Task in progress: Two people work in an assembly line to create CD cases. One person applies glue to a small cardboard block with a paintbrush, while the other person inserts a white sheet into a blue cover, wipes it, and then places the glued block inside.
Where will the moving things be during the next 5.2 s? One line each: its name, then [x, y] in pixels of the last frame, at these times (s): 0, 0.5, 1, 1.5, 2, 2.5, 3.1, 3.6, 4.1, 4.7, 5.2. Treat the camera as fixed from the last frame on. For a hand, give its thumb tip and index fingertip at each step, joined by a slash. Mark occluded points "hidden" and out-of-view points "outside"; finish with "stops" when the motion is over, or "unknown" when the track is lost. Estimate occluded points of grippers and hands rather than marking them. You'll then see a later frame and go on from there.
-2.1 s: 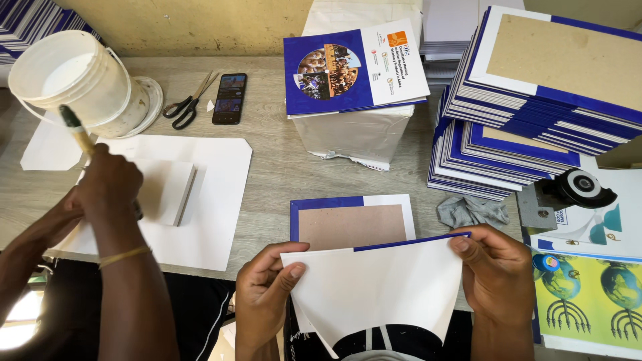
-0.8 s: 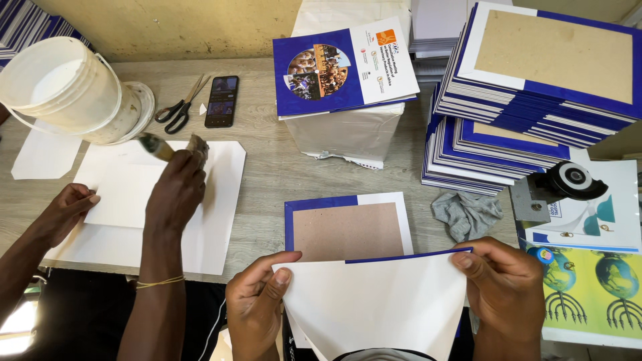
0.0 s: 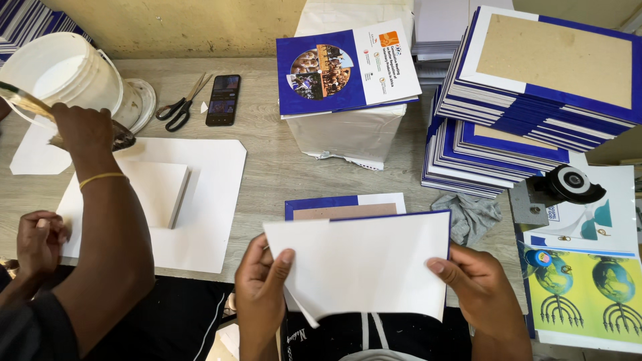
blue-edged cover board lined with white paper: [359, 267] [374, 256] [385, 221] [370, 209] [338, 226] [343, 230] [341, 233] [362, 267] [367, 317] [391, 278] [399, 262]
grey wiping cloth: [469, 216] [469, 216] [469, 216] [469, 216] [450, 213] [460, 235] [364, 227] [330, 283] [335, 231] [317, 231] [276, 274]
left hand: [289, 257]/[288, 237] [299, 262]/[309, 240] [312, 262]/[325, 263] [299, 256]/[308, 260] [284, 267]/[294, 257] [294, 273]/[282, 299] [296, 274]/[279, 298] [300, 285]/[283, 294] [344, 350]/[332, 326] [386, 302]/[395, 306] [391, 305]/[406, 315]
right hand: [433, 268]/[424, 272] [449, 251]/[429, 236] [454, 245]/[440, 230] [435, 260]/[433, 276] [453, 227]/[461, 213] [468, 225]/[471, 241] [383, 231]/[392, 237] [352, 285]/[363, 293] [364, 229]/[377, 238] [350, 263]/[349, 242] [329, 303]/[317, 301]

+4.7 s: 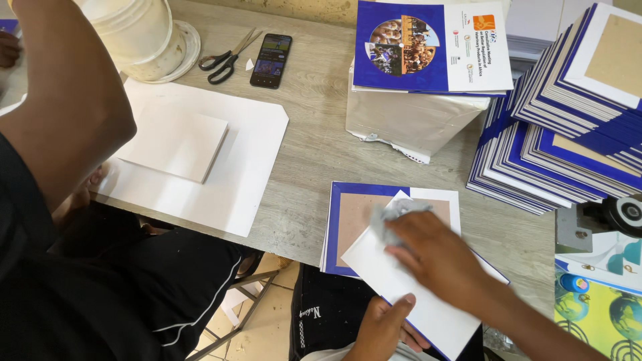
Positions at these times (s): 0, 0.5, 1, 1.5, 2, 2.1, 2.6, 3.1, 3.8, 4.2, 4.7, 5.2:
blue-edged cover board lined with white paper: [423, 276] [434, 261] [428, 275] [404, 267] [372, 254] [370, 252] [375, 255] [376, 241] [375, 245] [377, 248] [374, 245] [375, 237]
grey wiping cloth: [396, 218] [339, 258] [337, 248] [426, 175] [389, 196] [423, 200] [437, 210] [447, 310] [378, 219] [392, 245] [465, 285] [445, 238]
left hand: [416, 298]/[421, 304] [420, 302]/[433, 315] [410, 311]/[422, 325] [407, 287]/[419, 304] [379, 271]/[401, 302] [379, 268]/[397, 292] [382, 278]/[399, 312] [347, 268]/[406, 280] [333, 265]/[366, 285] [329, 267]/[359, 286] [329, 268]/[328, 317] [380, 277]/[407, 306]
right hand: [391, 253]/[391, 232] [357, 289]/[345, 284] [354, 278]/[344, 278] [423, 180]/[424, 170] [392, 220]/[391, 216] [424, 221]/[425, 219] [437, 225]/[441, 230] [452, 344]/[446, 333] [394, 275]/[371, 263] [421, 297]/[395, 281] [500, 320]/[481, 305] [433, 307]/[423, 292]

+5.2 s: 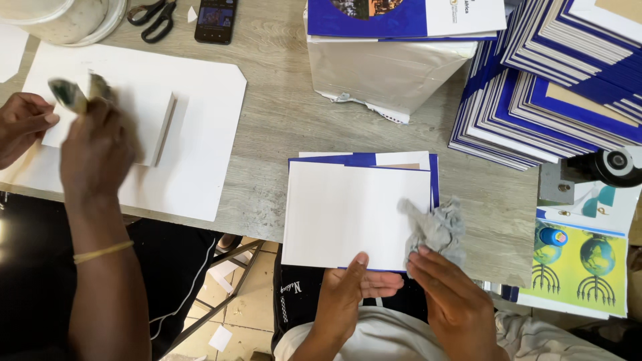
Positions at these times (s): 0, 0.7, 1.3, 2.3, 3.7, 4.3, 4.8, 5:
blue-edged cover board lined with white paper: [357, 217] [362, 224] [395, 144] [402, 51] [381, 209] [370, 236] [369, 197] [366, 197]
grey wiping cloth: [436, 231] [525, 264] stops
blue and white printed covers with round photo: [405, 15] [405, 15] [405, 15] [395, 57] [383, 202] hidden hidden hidden
left hand: [365, 261]/[396, 286] [380, 274]/[395, 296] [302, 215]/[314, 235] [305, 107]/[294, 73] [314, 217]/[304, 208] [312, 214]/[326, 214] [305, 188]/[320, 208] [307, 186]/[313, 216]
right hand: [422, 286]/[412, 272] [450, 269]/[448, 287] [490, 213]/[477, 211] [475, 138]/[473, 123] [430, 218]/[449, 209] [423, 222]/[427, 185] [314, 234]/[328, 172] [326, 201]/[343, 148]

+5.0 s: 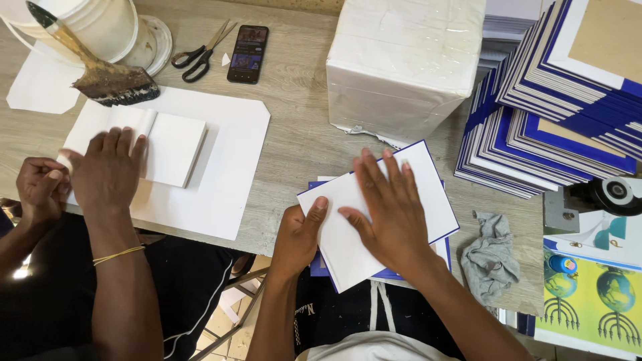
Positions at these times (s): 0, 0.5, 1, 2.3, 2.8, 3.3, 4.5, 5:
blue-edged cover board lined with white paper: [377, 215] [383, 231] [383, 232] [382, 229] [382, 236] [394, 239] [406, 250] [394, 236]
grey wiping cloth: [490, 257] [490, 257] [474, 249] [333, 190] [455, 216] [514, 226] stops
left hand: [323, 204]/[328, 232] [337, 187]/[327, 191] [431, 316]/[398, 225] [441, 305]/[423, 254] [432, 318]/[427, 258] [352, 235]/[324, 195] [322, 251]/[336, 242] [336, 232]/[327, 237]
right hand: [340, 217]/[356, 170] [392, 170]/[414, 199] [478, 239]/[491, 224] [370, 222]/[331, 213] [471, 202]/[456, 213] [453, 256]/[457, 234] [465, 271]/[444, 243] [448, 272]/[451, 241]

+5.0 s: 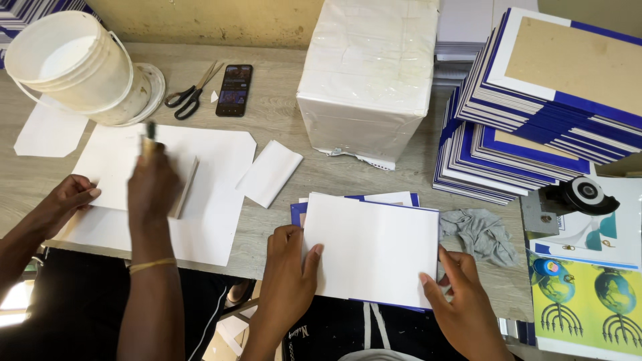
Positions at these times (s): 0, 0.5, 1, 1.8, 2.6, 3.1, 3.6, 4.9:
blue-edged cover board lined with white paper: [371, 251] [375, 251] [385, 237] [371, 60] [368, 64] stops
curled white paper sheet: [269, 173] [269, 173] [269, 173] [269, 173] [277, 170] [279, 169] [305, 307] [361, 246]
left hand: [316, 251]/[309, 256] [315, 252]/[302, 216] [320, 253]/[322, 244] [283, 61]/[286, 67] [268, 147]/[266, 147] [264, 146]/[267, 148] [266, 287]/[272, 284] [295, 228]/[294, 232]
right hand: [428, 282]/[431, 252] [432, 278]/[443, 251] [428, 253]/[425, 235] [428, 92]/[452, 68] [440, 209]/[428, 195] [435, 229]/[418, 218] [369, 283]/[372, 268] [411, 216]/[414, 218]

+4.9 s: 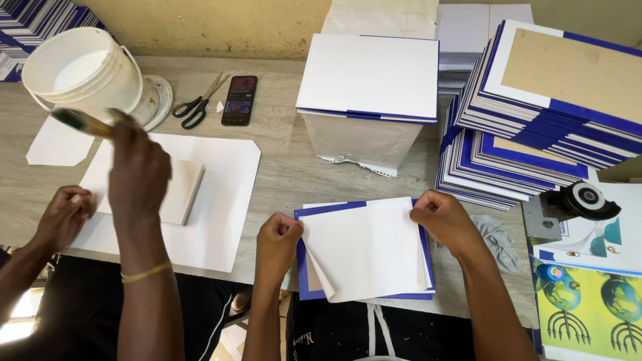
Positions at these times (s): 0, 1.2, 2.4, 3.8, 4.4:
blue and white cover board with brown centre: [361, 250] [354, 266] [364, 287] [367, 306] [366, 306]
curled white paper sheet: [363, 250] [358, 270] [374, 288] [374, 306] [371, 306]
left hand: [298, 232]/[297, 236] [302, 243]/[298, 252] [301, 274]/[294, 260] [287, 278]/[285, 302] [285, 279]/[295, 278]
right hand: [412, 220]/[415, 222] [419, 233]/[417, 229] [450, 247]/[458, 258] [450, 267]/[460, 281] [445, 265]/[458, 278]

